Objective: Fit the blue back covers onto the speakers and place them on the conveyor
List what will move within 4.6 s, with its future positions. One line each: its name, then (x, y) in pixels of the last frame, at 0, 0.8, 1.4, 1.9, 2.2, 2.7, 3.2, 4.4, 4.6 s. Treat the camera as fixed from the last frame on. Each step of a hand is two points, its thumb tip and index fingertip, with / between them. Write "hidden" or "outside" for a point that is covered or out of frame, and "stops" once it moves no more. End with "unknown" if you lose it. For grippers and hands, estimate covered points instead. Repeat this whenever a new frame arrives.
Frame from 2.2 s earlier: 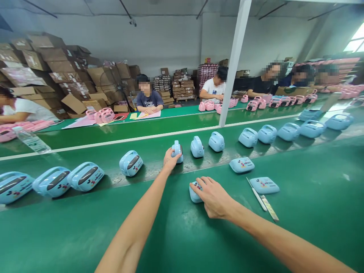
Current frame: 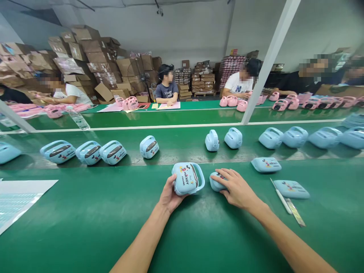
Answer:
blue speaker with handle: (188, 178) (195, 189) (196, 192) (195, 191) (194, 190) (199, 186) (201, 186) (212, 186) (178, 152)
blue Mickey printed cover: (184, 179) (201, 191) (204, 193) (204, 192) (203, 193) (202, 198) (204, 199) (220, 197) (184, 158)
left hand: (178, 173)/(185, 170) (197, 189)/(193, 174) (204, 194)/(195, 175) (205, 193)/(194, 175) (203, 189)/(192, 174) (202, 198)/(193, 172) (201, 191)/(193, 176) (215, 201)/(202, 182) (184, 160)/(171, 153)
right hand: (225, 190)/(212, 178) (198, 211)/(197, 180) (200, 212)/(198, 181) (198, 214)/(198, 181) (196, 214)/(196, 178) (204, 189)/(209, 170) (204, 187)/(211, 170) (228, 169)/(212, 170) (230, 179)/(221, 164)

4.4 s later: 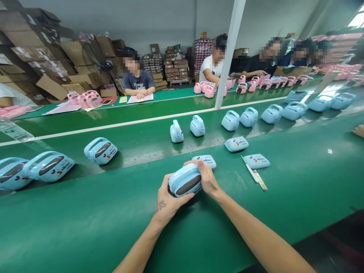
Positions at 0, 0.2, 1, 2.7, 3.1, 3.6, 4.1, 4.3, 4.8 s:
blue speaker with handle: (185, 180) (149, 152) (120, 153) stops
blue speaker with handle: (176, 132) (176, 132) (174, 130) (169, 185) (168, 188) (164, 189) (163, 196) (160, 197) (158, 196)
blue Mickey printed cover: (192, 190) (155, 157) (125, 157) stops
blue Mickey printed cover: (205, 161) (205, 161) (202, 152) (179, 182) (174, 186) (162, 190) (176, 195) stops
left hand: (191, 193)/(177, 177) (157, 159)/(142, 153) (177, 137)/(171, 133) unknown
right hand: (199, 159)/(185, 163) (204, 168)/(194, 154) (203, 162)/(199, 144) (175, 198)/(175, 169) (173, 206)/(173, 170) (177, 203)/(175, 168) (173, 218)/(169, 181) stops

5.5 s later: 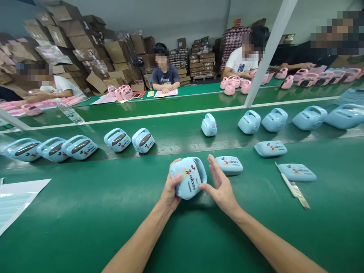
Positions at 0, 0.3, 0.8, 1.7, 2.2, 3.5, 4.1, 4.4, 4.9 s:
blue speaker with handle: (188, 177) (193, 174) (194, 176) (195, 180) (185, 167) (151, 137) stops
blue speaker with handle: (209, 125) (209, 125) (209, 125) (209, 125) (209, 125) (201, 124) (183, 160) (183, 166) (187, 166)
blue Mickey printed cover: (188, 183) (193, 184) (192, 186) (200, 191) (190, 174) (156, 141) stops
blue Mickey printed cover: (229, 164) (229, 164) (229, 164) (229, 164) (229, 164) (222, 167) (234, 159) (228, 160) (225, 165)
left hand: (184, 174)/(181, 161) (191, 185)/(183, 159) (192, 178)/(188, 164) (197, 198)/(197, 167) (187, 173)/(182, 160) (207, 129)/(197, 118) (167, 159)/(171, 150) (163, 161)/(173, 153) (163, 161)/(175, 155)
right hand: (197, 188)/(203, 159) (199, 188)/(202, 164) (198, 185)/(204, 170) (209, 161)/(195, 169) (209, 161)/(204, 152) (223, 180)/(213, 162) (234, 171)/(229, 155) (236, 154)/(222, 153) (222, 162)/(221, 159)

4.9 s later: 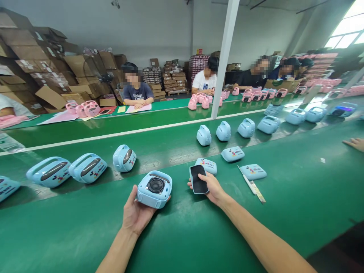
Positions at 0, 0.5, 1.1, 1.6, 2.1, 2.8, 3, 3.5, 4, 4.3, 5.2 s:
blue speaker with handle: (155, 190) (157, 190) (156, 191) (155, 197) (163, 202) (162, 204) (167, 206) (165, 209) (164, 209) (162, 209) (171, 196)
blue Mickey printed cover: (198, 179) (199, 180) (195, 180) (167, 193) (169, 200) (157, 206) (173, 206) stops
left hand: (134, 186)/(148, 177) (142, 189)/(149, 177) (142, 188)/(150, 178) (154, 196)/(150, 179) (155, 196)/(160, 183) (144, 204)/(163, 188) (162, 203)/(165, 185) (169, 206)/(164, 187) (170, 204)/(163, 188) (169, 201)/(161, 188) (170, 214)/(166, 184)
right hand: (196, 175)/(195, 173) (198, 172)/(193, 174) (199, 170)/(189, 174) (157, 202)/(160, 180) (167, 222)/(162, 189) (172, 225)/(171, 182) (169, 238)/(162, 196) (172, 233)/(165, 198) (170, 236)/(164, 198) (167, 239)/(163, 194) (177, 213)/(174, 183)

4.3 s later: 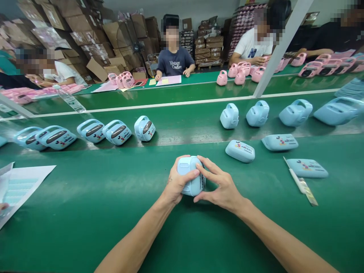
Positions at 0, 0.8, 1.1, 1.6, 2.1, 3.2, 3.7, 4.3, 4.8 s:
blue speaker with handle: (190, 176) (197, 168) (197, 167) (188, 154) (160, 126) (150, 128) stops
blue speaker with handle: (229, 116) (229, 116) (229, 116) (229, 116) (229, 116) (229, 116) (208, 116) (192, 158) (198, 164)
blue Mickey printed cover: (199, 178) (198, 178) (198, 178) (192, 162) (164, 131) (154, 132) stops
blue Mickey printed cover: (240, 150) (240, 150) (240, 150) (235, 148) (233, 148) (256, 131) (241, 137) (207, 158) (206, 166)
left hand: (199, 171)/(189, 158) (197, 182)/(193, 156) (199, 181)/(195, 159) (192, 161)/(185, 146) (163, 127)/(146, 120) (223, 125)/(210, 108) (199, 112)/(199, 112) (191, 166)/(182, 146) (197, 171)/(189, 150)
right hand: (193, 201)/(194, 164) (204, 183)/(202, 156) (203, 180)/(202, 158) (231, 153)/(232, 137) (235, 153)/(232, 141) (264, 132)/(255, 127) (251, 138)/(239, 134) (206, 168)/(209, 148) (200, 177)/(204, 154)

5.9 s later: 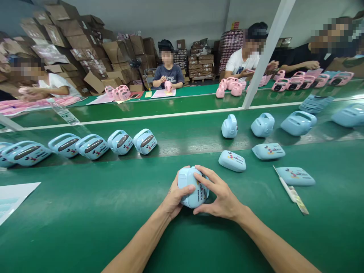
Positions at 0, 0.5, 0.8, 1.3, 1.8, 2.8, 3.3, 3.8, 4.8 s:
blue speaker with handle: (192, 187) (189, 188) (188, 188) (186, 188) (191, 185) (196, 182) (189, 178) (193, 177) (198, 183)
blue Mickey printed cover: (199, 190) (198, 191) (198, 191) (196, 191) (193, 187) (197, 196) (185, 188) (192, 187) (200, 195)
left hand: (194, 187)/(190, 168) (196, 188)/(187, 169) (197, 187)/(186, 169) (196, 187)/(185, 170) (188, 182)/(184, 167) (196, 189)/(188, 171) (175, 175)/(179, 168) (186, 180)/(189, 170) (198, 201)/(197, 173)
right hand: (195, 214)/(193, 175) (196, 212)/(193, 177) (195, 212)/(194, 176) (192, 213)/(193, 176) (196, 197)/(200, 162) (197, 186)/(202, 170) (191, 196)/(195, 168) (201, 190)/(201, 163) (200, 196)/(200, 172)

